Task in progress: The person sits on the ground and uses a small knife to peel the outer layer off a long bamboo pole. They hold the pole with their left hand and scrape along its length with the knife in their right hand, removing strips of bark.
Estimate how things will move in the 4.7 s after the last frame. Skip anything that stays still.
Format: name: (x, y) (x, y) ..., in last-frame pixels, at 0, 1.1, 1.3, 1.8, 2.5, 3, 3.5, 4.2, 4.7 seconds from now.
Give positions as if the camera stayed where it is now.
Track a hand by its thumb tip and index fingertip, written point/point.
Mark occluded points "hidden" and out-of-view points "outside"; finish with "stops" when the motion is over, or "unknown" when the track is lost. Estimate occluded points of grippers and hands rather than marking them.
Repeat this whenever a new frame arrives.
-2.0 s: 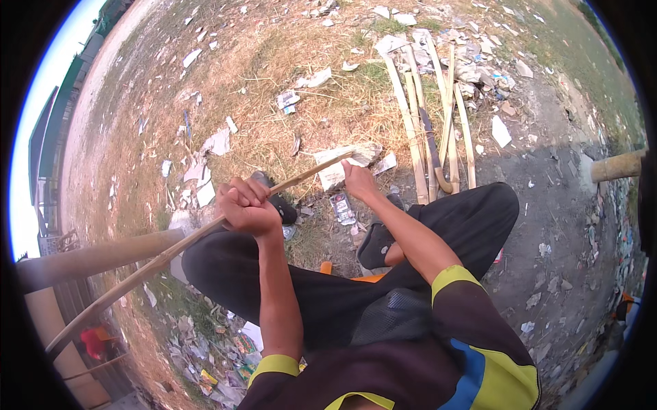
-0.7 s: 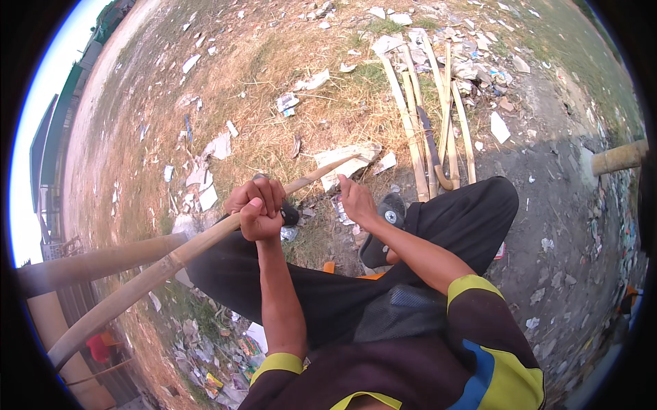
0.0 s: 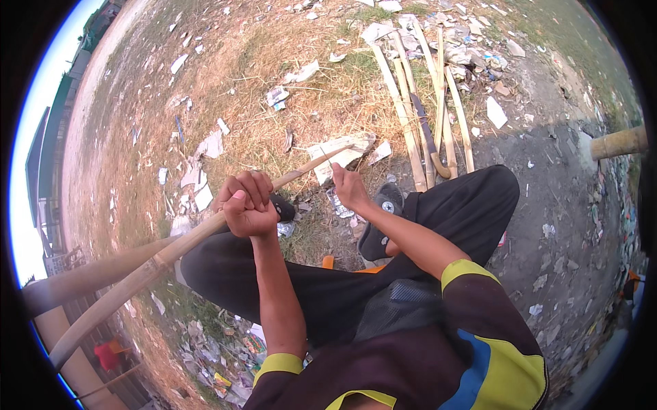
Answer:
long split bamboo pole: (214, 223) (198, 199) (196, 201) (210, 223) (213, 226) (220, 223) (212, 217) (207, 218) (208, 214)
small green-handled knife: (333, 165) (337, 149) (343, 159) (318, 174) (340, 161) (334, 164) (335, 160) (335, 159) (342, 155)
left hand: (239, 193)/(243, 206) (210, 192)/(215, 173) (220, 184)/(232, 178) (206, 211)/(249, 208) (214, 213)/(253, 211) (224, 205)/(251, 211) (247, 192)/(241, 207) (241, 201)/(233, 210) (242, 198)/(233, 207)
right hand: (335, 164)/(337, 179) (342, 146)/(350, 174) (345, 159)/(351, 181) (324, 176)/(328, 189) (339, 160)/(348, 180) (339, 162)/(348, 183) (339, 161)/(350, 177) (336, 158)/(347, 179) (348, 155)/(359, 173)

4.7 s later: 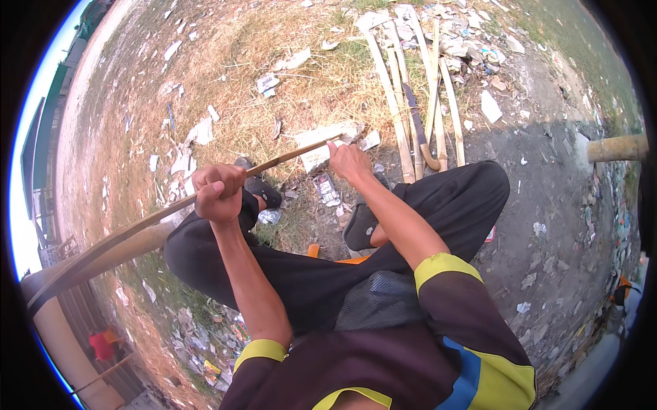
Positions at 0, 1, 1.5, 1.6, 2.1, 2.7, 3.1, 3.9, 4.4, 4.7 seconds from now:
small green-handled knife: (328, 143) (339, 144) (337, 139) (336, 138) (341, 136) (344, 139) (337, 140) (312, 152) (331, 150) (329, 149)
left hand: (220, 186)/(213, 195) (204, 177)/(204, 194) (203, 176)/(202, 193) (202, 179)/(203, 196) (205, 179)/(205, 195) (201, 177)/(201, 193) (205, 172)/(205, 191) (220, 185)/(214, 198) (228, 186)/(220, 195) (226, 182)/(218, 193)
right hand: (334, 143)/(345, 162) (339, 144)/(348, 160) (338, 140)/(344, 156) (339, 137)/(346, 153) (344, 137)/(351, 147) (346, 135)/(356, 147) (337, 138)/(343, 154) (313, 157)/(323, 163) (328, 157)/(338, 164) (327, 155)/(336, 163)

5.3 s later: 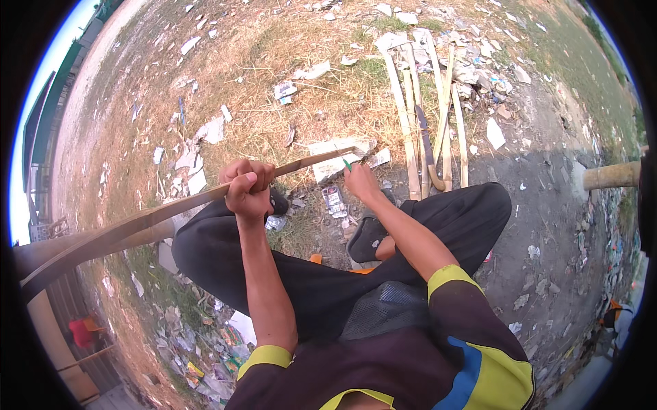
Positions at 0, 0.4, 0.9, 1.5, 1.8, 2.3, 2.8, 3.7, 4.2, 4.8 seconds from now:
small green-handled knife: (346, 163) (339, 163) (352, 160) (354, 158) (358, 156) (344, 150) (312, 161) (333, 158) (340, 158) (341, 157)
left hand: (248, 176)/(240, 190) (241, 177)/(234, 191) (244, 175)/(237, 189) (244, 175)/(236, 190) (241, 176)/(233, 192) (238, 165)/(233, 184) (234, 167)/(231, 187) (236, 168)/(230, 184) (237, 174)/(231, 189) (230, 172)/(225, 186)
right hand: (344, 170)/(351, 178) (340, 168)/(347, 175) (356, 167)/(359, 172) (359, 164)/(362, 167) (365, 163)/(366, 165) (346, 148)/(349, 161) (317, 164)/(324, 186) (335, 156)/(344, 179) (342, 158)/(350, 178) (343, 159)/(346, 180)

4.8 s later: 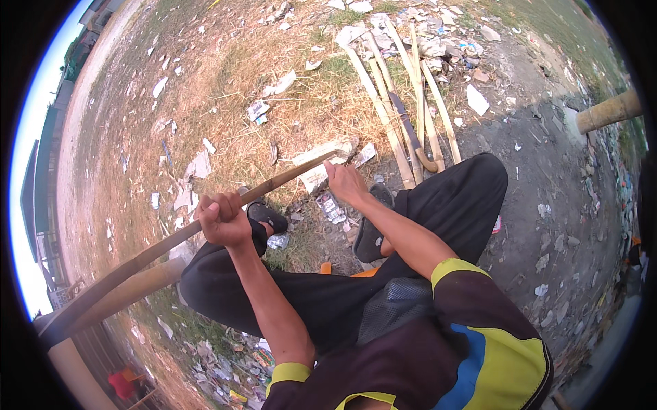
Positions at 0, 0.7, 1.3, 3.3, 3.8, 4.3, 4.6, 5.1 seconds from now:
long split bamboo pole: (192, 230) (191, 234) (199, 237) (207, 231) (201, 227) (200, 231) stops
small green-handled knife: (325, 162) (328, 160) (347, 158) (349, 156) (310, 161) (310, 165) (326, 162) (321, 163)
left hand: (213, 206)/(213, 220) (219, 209)/(217, 221) (229, 211)/(224, 225) (218, 204)/(234, 222) (197, 204)/(225, 215) (197, 210)/(228, 221) (206, 208)/(231, 222) (201, 210)/(231, 221)
right hand: (327, 163)/(336, 183) (332, 160)/(343, 177) (349, 160)/(358, 167) (347, 155)/(358, 165) (315, 160)/(330, 177) (310, 166)/(329, 182) (325, 162)/(341, 178) (326, 165)/(342, 181)

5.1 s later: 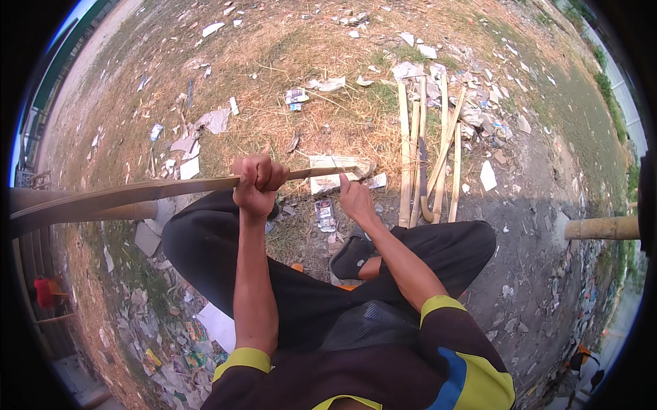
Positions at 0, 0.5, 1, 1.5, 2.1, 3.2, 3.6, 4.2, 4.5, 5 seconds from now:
small green-handled knife: (340, 172) (354, 172) (351, 172) (354, 170) (363, 180) (329, 171) (333, 172) (345, 172) (351, 172) (390, 194)
left hand: (236, 161)/(254, 186) (246, 164)/(256, 188) (267, 179)/(255, 191) (260, 172)/(250, 184) (254, 173)/(246, 188) (242, 164)/(238, 180) (254, 166)/(246, 182) (256, 170)/(249, 184) (256, 170)/(248, 184) (244, 163)/(241, 179)
right hand: (345, 176)/(350, 196) (353, 170)/(358, 191) (354, 171)/(358, 190) (357, 170)/(360, 182) (366, 178)/(375, 187) (333, 172)/(336, 195) (338, 173)/(341, 195) (349, 171)/(352, 190) (356, 173)/(355, 190) (372, 185)/(380, 193)

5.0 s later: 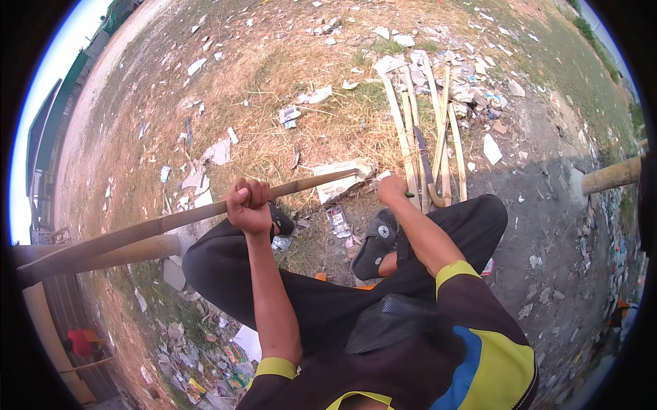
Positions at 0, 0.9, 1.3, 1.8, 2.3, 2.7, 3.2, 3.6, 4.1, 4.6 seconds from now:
long split bamboo pole: (216, 208) (225, 209) (218, 210) (220, 204) (220, 207) (235, 207) (226, 207) (224, 210) (218, 209) (215, 212)
small green-handled knife: (393, 189) (337, 182) (334, 181) (345, 176) (349, 179) (366, 183) (360, 178) (357, 173) (387, 191) (352, 179)
left hand: (241, 190)/(242, 205) (255, 194)/(252, 206) (245, 192)/(244, 206) (247, 186)/(246, 202) (248, 188)/(247, 203) (265, 188)/(260, 202) (252, 190)/(250, 204) (251, 193)/(250, 206) (244, 192)/(244, 206) (243, 192)/(242, 207)
right hand: (374, 183)/(384, 190) (341, 185)/(350, 197) (340, 180)/(345, 193) (346, 176)/(352, 189) (351, 177)/(358, 189) (362, 181)/(370, 187) (356, 180)/(361, 180) (359, 178)/(363, 178) (379, 193)/(386, 193) (353, 179)/(358, 188)

